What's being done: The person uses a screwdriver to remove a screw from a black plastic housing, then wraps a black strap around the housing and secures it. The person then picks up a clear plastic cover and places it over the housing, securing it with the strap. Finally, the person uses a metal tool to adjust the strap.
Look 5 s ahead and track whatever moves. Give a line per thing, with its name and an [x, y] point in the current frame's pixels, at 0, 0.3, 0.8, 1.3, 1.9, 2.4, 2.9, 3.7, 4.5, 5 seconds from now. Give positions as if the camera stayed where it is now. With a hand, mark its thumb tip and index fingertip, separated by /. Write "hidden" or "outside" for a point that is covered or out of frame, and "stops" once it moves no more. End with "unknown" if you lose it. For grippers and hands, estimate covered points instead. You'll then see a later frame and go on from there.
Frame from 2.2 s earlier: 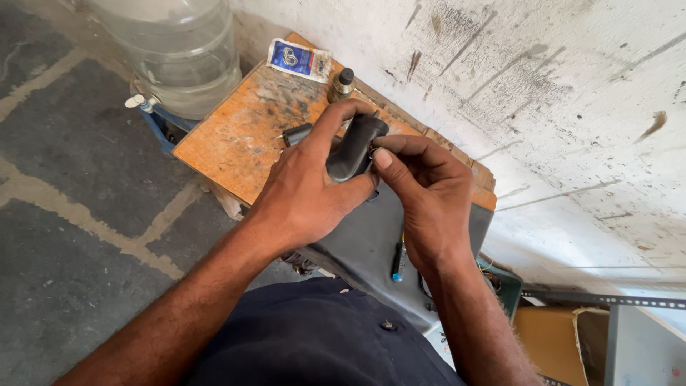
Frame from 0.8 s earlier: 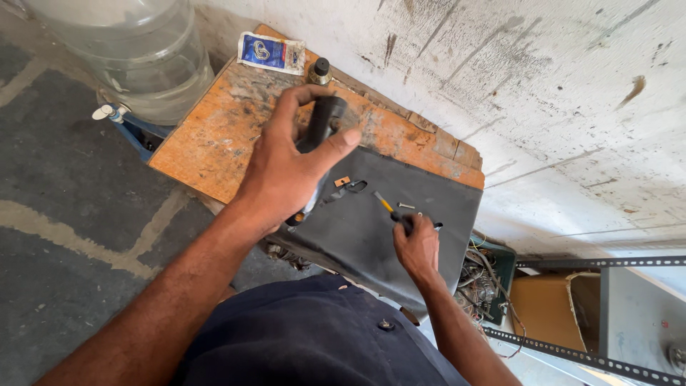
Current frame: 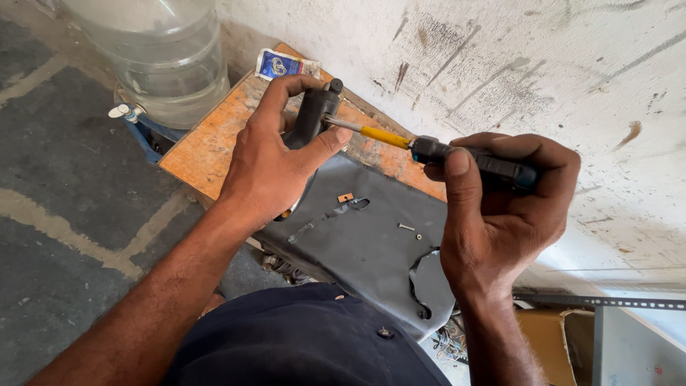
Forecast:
black plastic housing: [308, 121] [306, 124] [309, 127] [302, 134] [288, 130] [282, 120] [289, 124] [276, 135] [280, 149] [295, 159]
yellow and black screwdriver: [429, 150] [430, 153] [428, 155] [415, 162] [398, 166] [386, 167] [402, 169] [388, 177] [362, 220] [365, 228]
left hand: [346, 134]/[314, 90] [346, 137]/[315, 92] [345, 140]/[315, 96] [336, 150]/[309, 107] [323, 145]/[294, 99] [313, 138]/[292, 85] [321, 145]/[300, 94] [309, 150]/[285, 101] [300, 170]/[290, 114] [315, 178]/[307, 126]
right hand: [459, 150]/[499, 149] [465, 151]/[506, 153] [452, 156]/[489, 150] [451, 155]/[466, 160] [436, 168]/[429, 173] [409, 192]/[415, 163] [432, 187]/[441, 164] [423, 191]/[433, 178] [367, 236]/[352, 235] [371, 236]/[362, 240]

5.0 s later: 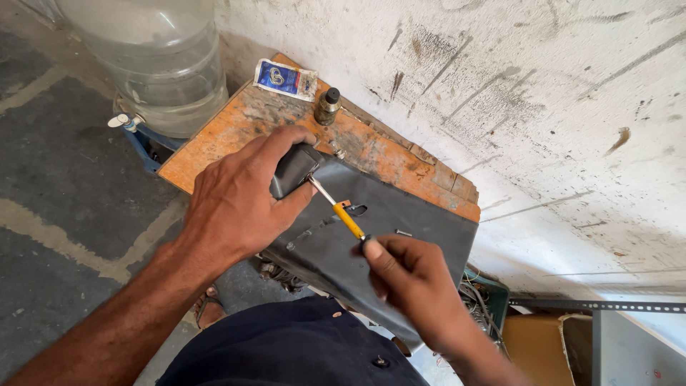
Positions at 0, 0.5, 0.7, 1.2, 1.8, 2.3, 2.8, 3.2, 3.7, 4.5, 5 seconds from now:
black plastic housing: [293, 172] [296, 174] [287, 171] [295, 160] [302, 125] [314, 118] [318, 119] [317, 119] [318, 124] [314, 127] [312, 123]
yellow and black screwdriver: [362, 238] [365, 237] [361, 237] [376, 230] [381, 194] [380, 200] [374, 181] [378, 194] [383, 206] stops
left hand: [312, 190]/[303, 139] [314, 192]/[305, 138] [307, 191]/[299, 137] [314, 182]/[307, 127] [322, 144]/[317, 91] [322, 136]/[324, 86] [326, 140]/[320, 90] [325, 138]/[319, 92] [327, 143]/[325, 94] [332, 147]/[320, 101] [327, 143]/[317, 96]
right hand: [368, 247]/[360, 250] [372, 242]/[366, 228] [362, 240]/[353, 238] [377, 220]/[358, 215] [376, 202]/[368, 167] [378, 214]/[379, 187] [384, 208]/[367, 176] [374, 200]/[362, 171] [379, 215]/[380, 188] [377, 216]/[380, 183] [390, 195]/[365, 193]

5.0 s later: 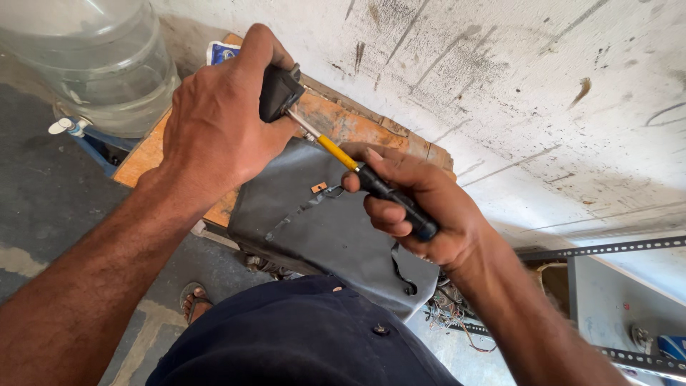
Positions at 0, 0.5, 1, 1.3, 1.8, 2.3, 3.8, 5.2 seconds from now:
black plastic housing: [279, 93] [290, 107] [300, 99] [303, 99] [297, 98] [292, 94] [270, 249] [172, 256]
yellow and black screwdriver: [363, 173] [345, 166] [372, 187] [374, 188] [364, 180] [353, 175] [334, 235] [334, 235]
long black strap: [308, 204] [308, 204] [308, 204] [308, 204] [308, 204] [308, 204] [308, 204] [260, 214]
left hand: [298, 114]/[279, 63] [303, 124]/[290, 78] [315, 115]/[301, 67] [315, 121]/[303, 71] [304, 121]/[299, 73] [302, 118]/[294, 64] [295, 190]/[289, 193] [185, 206]/[200, 216]
right hand: [369, 158]/[344, 160] [353, 188]/[337, 157] [377, 167]/[353, 153] [384, 163]/[358, 164] [352, 197]/[341, 162] [354, 179]/[339, 152] [365, 231]/[378, 221] [308, 199]/[301, 192]

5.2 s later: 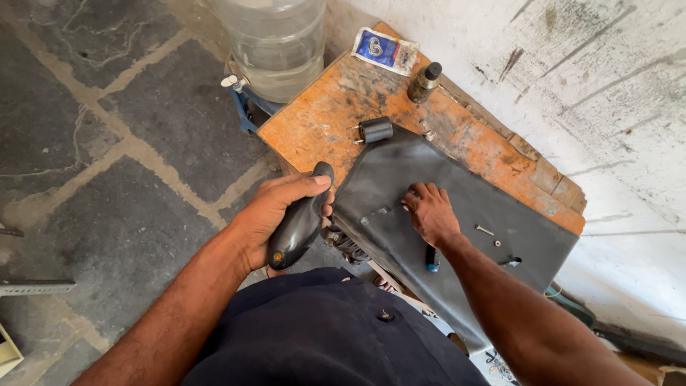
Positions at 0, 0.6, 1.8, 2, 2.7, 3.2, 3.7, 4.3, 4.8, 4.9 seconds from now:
black plastic housing: [300, 220] [348, 224] [596, 66] [597, 76] [602, 115] [602, 124] [533, 78] [508, 57] [510, 7] [511, 6]
long black strap: [391, 209] [453, 162] outside outside [669, 70] [668, 135] [584, 174] [630, 177] [632, 142] [627, 140]
left hand: [325, 180]/[330, 192] [384, 192]/[387, 180] [576, 127]/[627, 3] unknown
right hand: [408, 208]/[404, 199] [456, 140]/[456, 140] outside outside outside [603, 83]/[597, 76] [558, 178]/[527, 160] [556, 193]/[518, 190] [578, 193]/[539, 175] [581, 193]/[548, 174]

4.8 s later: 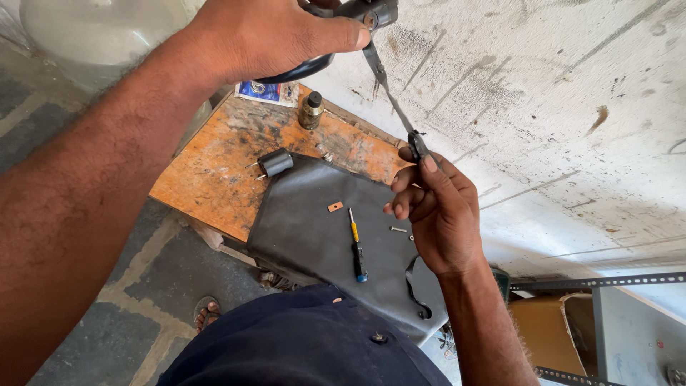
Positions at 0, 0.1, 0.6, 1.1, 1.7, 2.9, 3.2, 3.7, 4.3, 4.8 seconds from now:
black plastic housing: [334, 21] [335, 21] [327, 25] [296, 39] [377, 24] [354, 79] [360, 113] [361, 132] [361, 160] [344, 112]
long black strap: [399, 110] [399, 110] [407, 105] [412, 94] [405, 63] [412, 155] [406, 164] [397, 102] [380, 137] [374, 116]
left hand: [363, 44]/[340, 18] [362, 42]/[340, 14] [359, 39]/[339, 23] [351, 6]/[321, 6] [392, 64]/[374, 16] [348, 103]/[369, 69] [350, 123]/[365, 100] [350, 143]/[355, 103] [344, 170]/[355, 151] [346, 140]/[353, 95]
right hand: [434, 161]/[404, 154] [436, 160]/[412, 151] [454, 150]/[436, 158] [436, 170]/[428, 189] [434, 91]/[425, 25] [410, 92]/[393, 115] [402, 90]/[388, 114] [423, 66]/[407, 86] [387, 86]/[381, 105] [423, 121]/[377, 104]

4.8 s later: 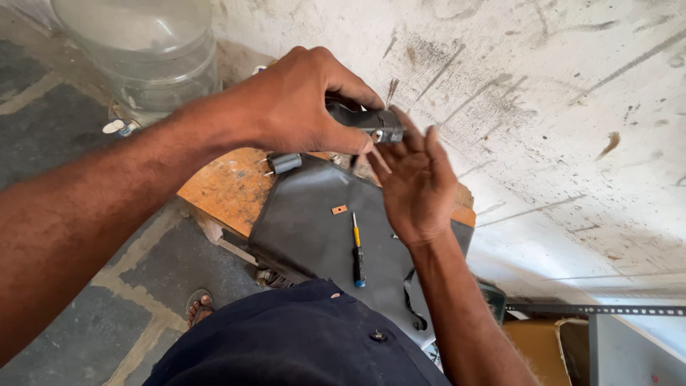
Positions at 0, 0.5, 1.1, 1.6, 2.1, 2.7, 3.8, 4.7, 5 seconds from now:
black plastic housing: [359, 120] [353, 142] [351, 127] [356, 140] [355, 124] [363, 169] [365, 113] [353, 101] [368, 101]
long black strap: [388, 127] [363, 177] [369, 156] [372, 161] [380, 150] [376, 167] [416, 107] [387, 119] [403, 118]
left hand: [358, 147]/[369, 104] [346, 170]/[346, 119] [348, 161]/[351, 109] [351, 169]/[352, 124] [337, 150]/[345, 111] [336, 174]/[363, 136] [390, 132]/[396, 102] [369, 125]/[369, 89] [369, 139]/[382, 84]
right hand: [435, 136]/[391, 115] [365, 166]/[355, 177] [372, 161]/[354, 166] [377, 164]/[360, 179] [395, 158]/[376, 171] [388, 135]/[384, 159] [446, 129]/[424, 94] [394, 134]/[378, 141] [407, 129]/[390, 138]

